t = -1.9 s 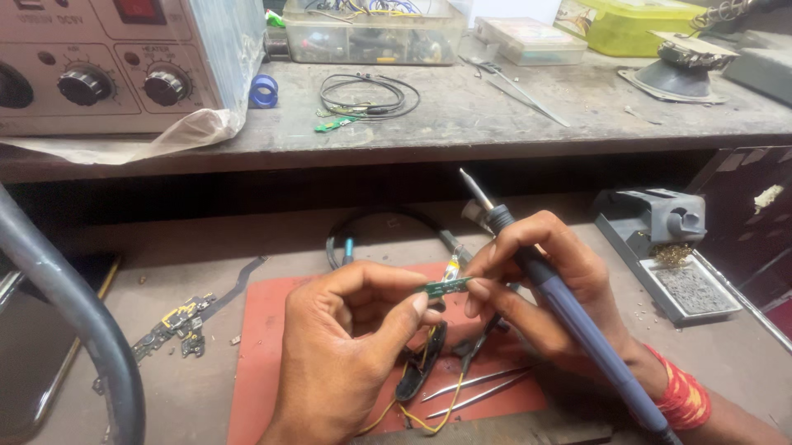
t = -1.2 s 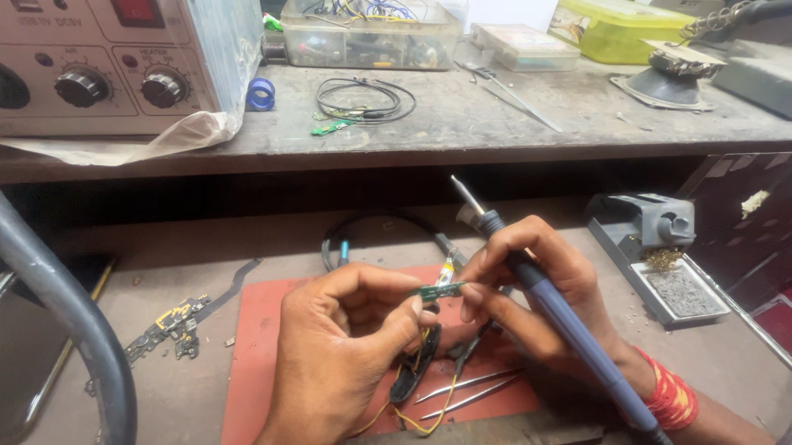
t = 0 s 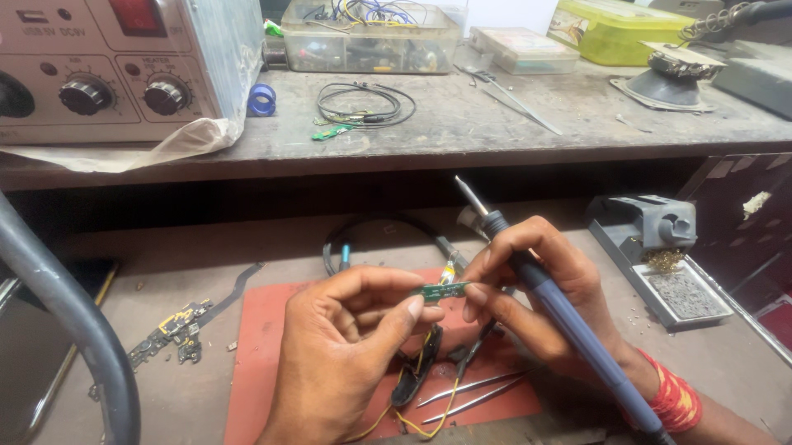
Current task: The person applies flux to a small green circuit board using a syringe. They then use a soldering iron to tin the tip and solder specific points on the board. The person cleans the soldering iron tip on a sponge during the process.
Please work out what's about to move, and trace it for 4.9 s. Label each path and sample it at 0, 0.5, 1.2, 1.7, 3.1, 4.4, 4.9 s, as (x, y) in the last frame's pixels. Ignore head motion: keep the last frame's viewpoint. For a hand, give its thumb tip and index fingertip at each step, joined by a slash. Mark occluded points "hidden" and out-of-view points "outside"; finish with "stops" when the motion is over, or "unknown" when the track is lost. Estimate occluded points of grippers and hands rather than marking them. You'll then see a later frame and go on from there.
small green circuit board: (444, 290) (445, 297) (463, 292) (500, 313) (534, 332) (559, 335) (554, 306)
grey-blue soldering iron: (557, 307) (558, 310) (663, 283) (776, 340) (706, 334) (681, 314) (655, 306)
left hand: (416, 308)/(420, 285) (420, 314)/(424, 295) (431, 311)/(439, 288) (461, 345)/(474, 318) (503, 351)/(506, 342) (535, 354)/(542, 345) (543, 331)/(555, 281)
right hand: (481, 293)/(493, 267) (482, 294)/(494, 269) (571, 243)/(536, 224) (752, 316)/(674, 266) (713, 321)/(686, 305) (679, 292)/(631, 275) (625, 336)/(623, 297)

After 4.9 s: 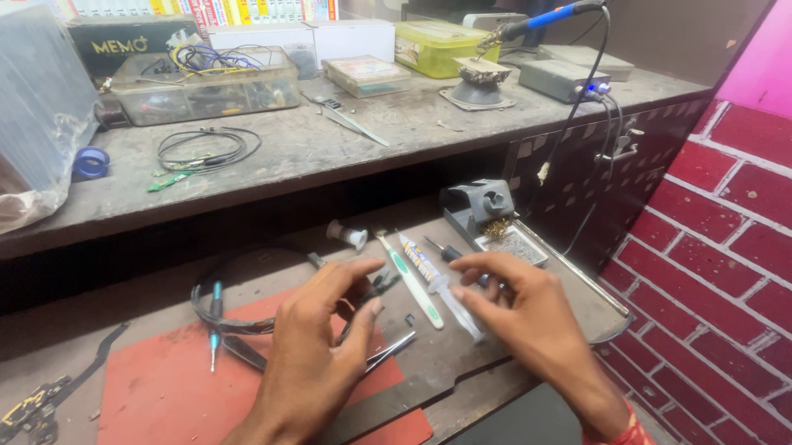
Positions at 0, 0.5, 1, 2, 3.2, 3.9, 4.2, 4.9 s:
small green circuit board: (384, 284) (386, 295) (380, 296) (335, 274) (338, 290) (341, 289) (344, 288) (346, 293)
flux syringe with blue label: (437, 282) (422, 266) (435, 258) (416, 239) (447, 230) (444, 255) (456, 267) (466, 278)
left hand: (379, 307)/(381, 264) (384, 316)/(383, 289) (382, 322)/(381, 289) (334, 297)/(341, 260) (339, 312)/(344, 280) (344, 304)/(347, 278) (347, 304)/(354, 279) (350, 306)/(354, 286)
right hand: (458, 294)/(456, 264) (440, 298)/(422, 275) (465, 263)/(444, 245) (490, 288)/(410, 222) (567, 238)/(439, 227) (558, 241)/(443, 249) (577, 253)/(456, 265) (603, 261)/(465, 276)

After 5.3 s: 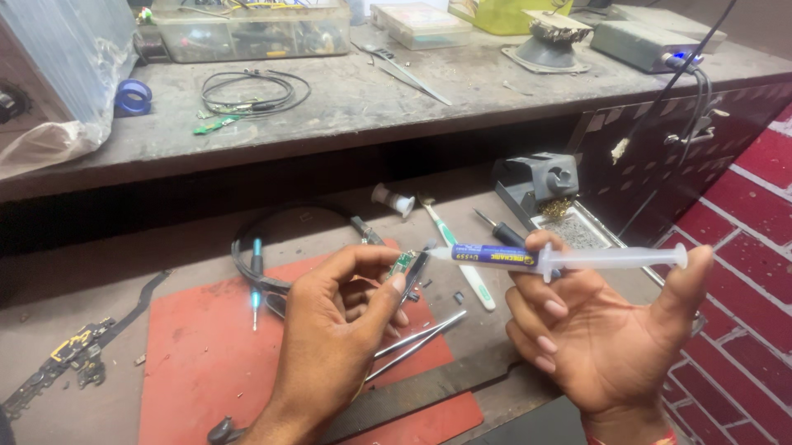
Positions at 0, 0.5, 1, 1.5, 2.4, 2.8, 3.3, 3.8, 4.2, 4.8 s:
flux syringe with blue label: (547, 258) (537, 248) (539, 261) (546, 273) (556, 287) stops
right hand: (717, 260)/(534, 252) (690, 259)/(515, 229) (696, 257)/(525, 256) (717, 285)/(540, 270) (740, 308)/(554, 294) (729, 313)/(550, 295) stops

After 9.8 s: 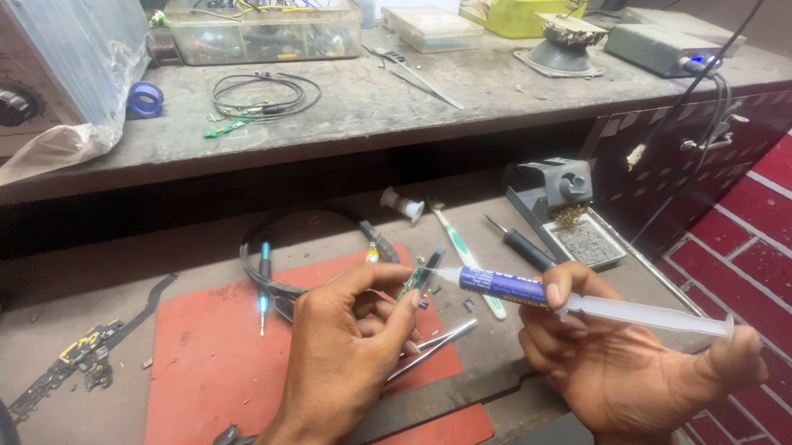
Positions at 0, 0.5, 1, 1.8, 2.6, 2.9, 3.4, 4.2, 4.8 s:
grey-blue soldering iron: (531, 253) (531, 253) (531, 253) (531, 253) (531, 253) (531, 253) (531, 253) (564, 278) (580, 249)
flux syringe with blue label: (568, 302) (564, 287) (530, 298) (523, 300) (515, 275) (514, 282) stops
right hand: (754, 330)/(562, 308) (757, 339)/(549, 279) (563, 409)/(515, 282) (546, 389)/(499, 304) (516, 356)/(501, 268) (505, 350)/(486, 259) (539, 286)/(536, 255) (565, 294)/(581, 281) (595, 277)/(608, 259)

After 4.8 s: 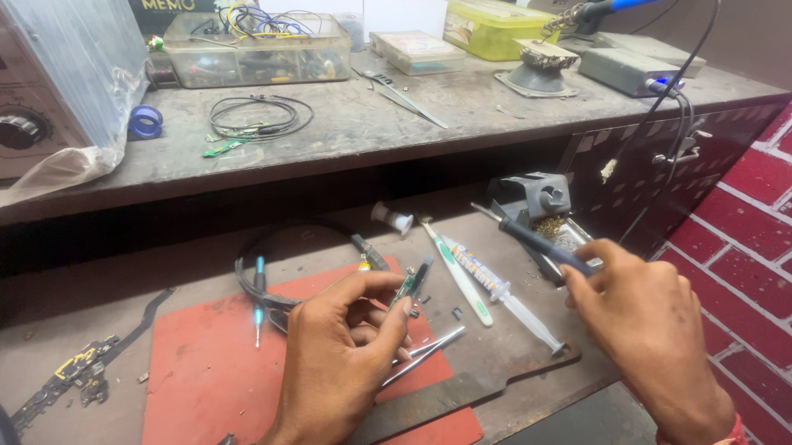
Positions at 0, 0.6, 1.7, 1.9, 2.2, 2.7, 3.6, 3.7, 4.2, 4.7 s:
small green circuit board: (406, 286) (404, 286) (375, 267) (370, 258) (377, 233) (386, 202) (389, 196) (389, 195) (391, 192) (406, 188)
grey-blue soldering iron: (553, 253) (570, 219) (576, 210) (583, 213) (589, 219) (594, 221) (576, 213) (572, 214) (586, 218) (607, 222)
small white solder wire spool: (391, 218) (391, 218) (391, 218) (391, 218) (391, 218) (391, 218) (397, 220) (399, 221) (408, 220) (406, 229)
left hand: (405, 307)/(407, 282) (408, 305)/(410, 279) (393, 267)/(405, 248) (395, 263)/(397, 242) (406, 240)/(385, 216) (374, 226)/(391, 215) (410, 227)/(376, 221) (409, 225)/(376, 223) (424, 232)/(394, 212) (406, 248)/(410, 210)
right hand: (572, 281)/(584, 264) (594, 212)/(595, 202) (577, 213)/(601, 249) (577, 216)/(599, 252) (575, 219)/(600, 245) (577, 221)/(601, 247) (563, 214)/(562, 214) (561, 211)/(558, 213) (589, 207)/(571, 211) (596, 208)/(573, 211)

